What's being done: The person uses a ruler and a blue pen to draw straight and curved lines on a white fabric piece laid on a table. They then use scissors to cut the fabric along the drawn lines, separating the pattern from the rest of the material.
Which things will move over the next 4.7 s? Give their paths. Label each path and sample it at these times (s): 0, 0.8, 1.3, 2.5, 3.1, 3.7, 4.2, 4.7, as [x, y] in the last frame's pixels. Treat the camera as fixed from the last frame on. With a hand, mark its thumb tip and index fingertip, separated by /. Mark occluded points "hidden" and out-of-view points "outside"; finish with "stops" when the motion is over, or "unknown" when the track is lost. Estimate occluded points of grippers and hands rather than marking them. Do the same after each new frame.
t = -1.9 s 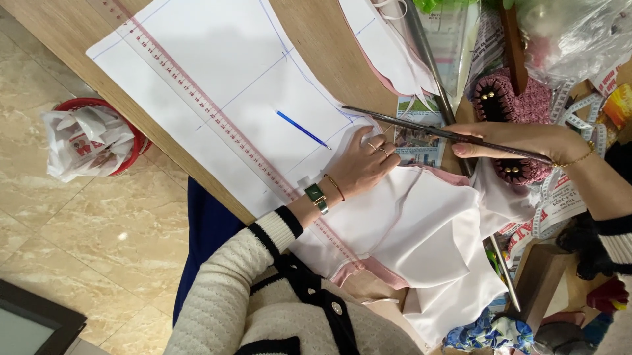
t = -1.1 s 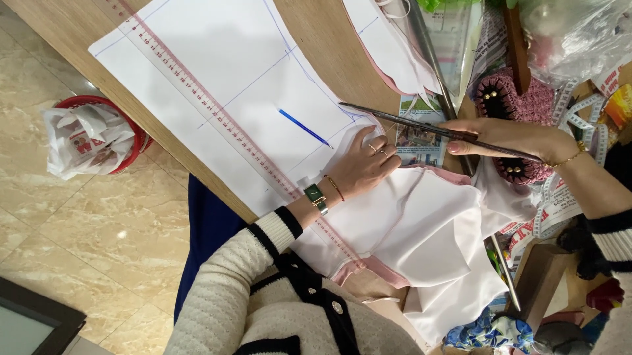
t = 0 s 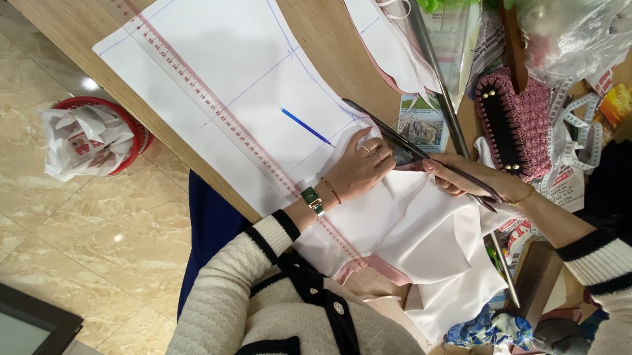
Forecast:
large tailor scissors: [420, 155] [408, 154] [415, 141] [441, 132] [377, 147] [373, 10] [369, 18] [369, 18]
blue pen: [307, 127] [307, 127] [307, 127] [307, 127] [294, 103] outside outside outside
clear pink ruler: [229, 121] [229, 121] [229, 121] [229, 121] [229, 121] [229, 121] [243, 124] [513, 277]
white garment with pink trim and blue markings: [321, 176] [321, 176] [321, 176] [321, 176] [321, 176] [321, 176] [356, 178] [308, 141]
left hand: [391, 159]/[386, 164] [392, 161]/[388, 166] [386, 160]/[394, 155] [359, 162]/[364, 145] [279, 107]/[271, 98] outside [204, 5]/outside outside
right hand: [422, 161]/[431, 175] [403, 162]/[417, 179] [416, 152]/[417, 167] [428, 145]/[425, 135] [359, 172]/[389, 151] [370, 49]/[407, 1] [272, 175]/[306, 154] [477, 297]/[504, 314]

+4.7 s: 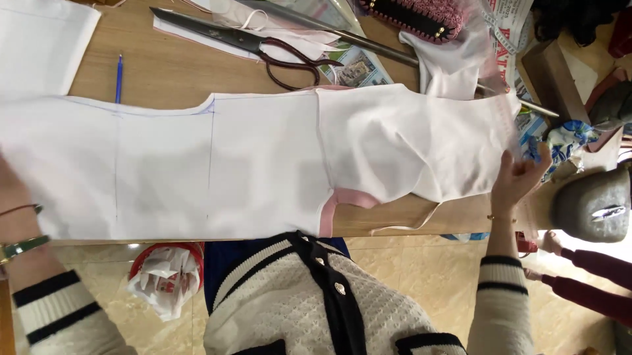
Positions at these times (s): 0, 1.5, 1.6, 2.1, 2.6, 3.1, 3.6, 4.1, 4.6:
clear pink ruler: [512, 113] [475, 91] stops
white garment with pink trim and blue markings: [291, 158] [285, 118] [284, 122] [281, 130] [294, 176] [275, 173] [276, 172] [283, 173] [290, 162]
left hand: [33, 135]/[23, 143] [63, 143]/[89, 136] [69, 154]/[93, 146] [77, 179]/[102, 167] [61, 211]/[55, 192] [147, 134]/[125, 127] [180, 128]/[169, 115] [179, 132]/[181, 116] [281, 187]/[272, 157]
right hand: [506, 147]/[535, 141] [470, 123]/[464, 98] [465, 126]/[459, 102] [459, 137]/[452, 115] [484, 180]/[483, 162] [394, 142]/[405, 133] [357, 114]/[360, 106] [357, 110]/[358, 95] [368, 117]/[379, 101]

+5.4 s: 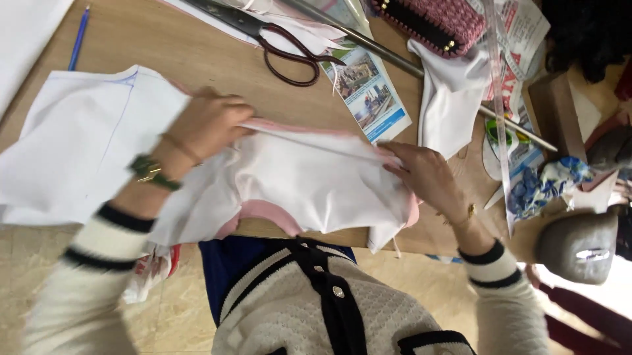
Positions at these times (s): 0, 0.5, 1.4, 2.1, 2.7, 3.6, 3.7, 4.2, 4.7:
large tailor scissors: [252, 27] [252, 27] [252, 27] [252, 27] [252, 27] [252, 27] [252, 27] [246, 25] [359, 5]
white garment with pink trim and blue markings: [242, 173] [223, 60] [201, 106] [199, 103] [201, 109] stops
left hand: [254, 134]/[251, 125] [35, 105]/[40, 130] [180, 184]/[175, 186] [150, 181]/[148, 179] [192, 210]/[166, 186] [240, 225]/[232, 210] [232, 223]/[212, 207] [207, 208]/[201, 198] [223, 203]/[222, 198]
right hand: [392, 168]/[379, 147] [400, 71]/[381, 57] [223, 199]/[212, 188] [223, 198]/[220, 196] [285, 80]/[281, 58] [288, 42]/[273, 20] [289, 38]/[272, 21] [287, 56]/[282, 11] [345, 48]/[350, 24]

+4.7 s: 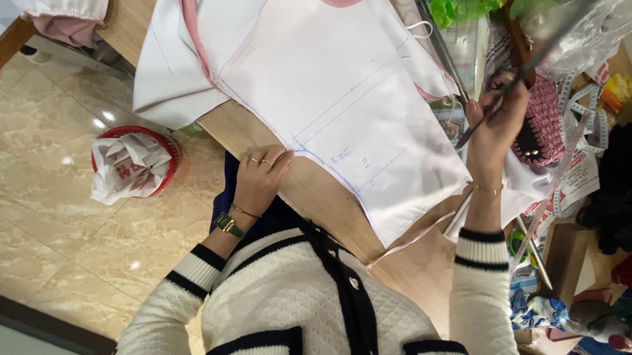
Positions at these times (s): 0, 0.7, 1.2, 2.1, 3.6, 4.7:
large tailor scissors: [518, 77] [361, 211] [343, 195] [350, 217] [473, 191] [473, 191]
clear pink ruler: [549, 192] [549, 192] [549, 192] [549, 192] [549, 192] [549, 221]
white garment with pink trim and blue markings: [291, 77] [291, 77] [291, 77] [291, 77] [291, 77] [275, 60]
left hand: [288, 158]/[292, 153] [281, 151]/[288, 144] [284, 155]/[283, 152] [277, 152]/[273, 142] [143, 34]/outside [192, 61]/[210, 45]
right hand: [474, 101]/[497, 86] [379, 221]/[357, 229] [354, 202]/[338, 203] [364, 237]/[359, 230] [404, 70]/[426, 54] [524, 242]/[531, 234]

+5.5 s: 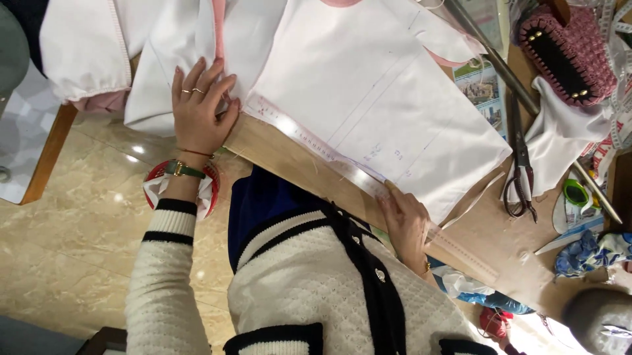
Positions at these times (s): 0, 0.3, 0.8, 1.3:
left hand: [233, 97]/[234, 81] [234, 96]/[235, 80] [247, 102]/[238, 77] [247, 99]/[238, 78]
right hand: [382, 198]/[387, 184] [369, 198]/[373, 183] [364, 196]/[373, 180] [366, 195]/[374, 177]

